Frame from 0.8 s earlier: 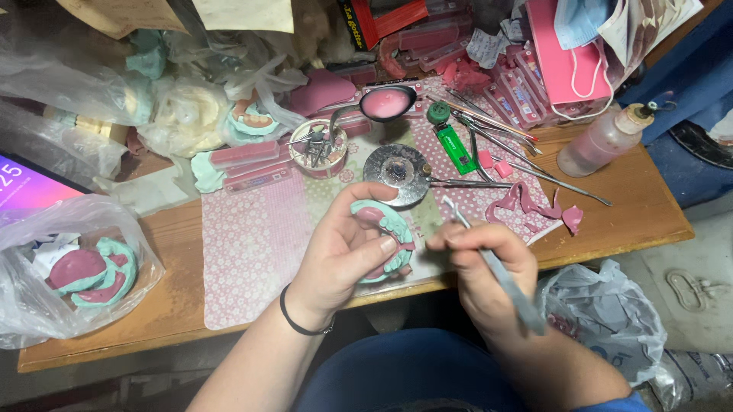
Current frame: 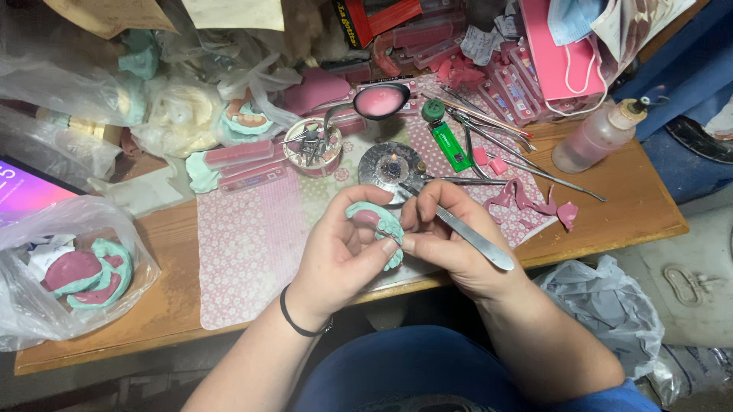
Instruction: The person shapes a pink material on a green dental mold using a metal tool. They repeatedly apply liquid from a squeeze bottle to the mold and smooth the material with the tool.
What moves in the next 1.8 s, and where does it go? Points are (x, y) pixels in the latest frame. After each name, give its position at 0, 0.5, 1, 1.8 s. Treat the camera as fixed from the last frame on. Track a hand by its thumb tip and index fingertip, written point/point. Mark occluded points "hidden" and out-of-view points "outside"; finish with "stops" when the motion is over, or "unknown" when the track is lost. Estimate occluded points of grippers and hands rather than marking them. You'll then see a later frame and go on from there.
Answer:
green dental mold with pink wax: (380, 232) (376, 238) (374, 243) (369, 249)
metal wax knife: (458, 228) (501, 244) (482, 279) (478, 285)
left hand: (392, 245)/(387, 202) (393, 248)/(374, 202) (394, 259)/(380, 225) (389, 261)/(379, 234)
right hand: (401, 241)/(425, 216) (482, 222)/(436, 198) (433, 273)/(454, 266) (427, 274)/(444, 274)

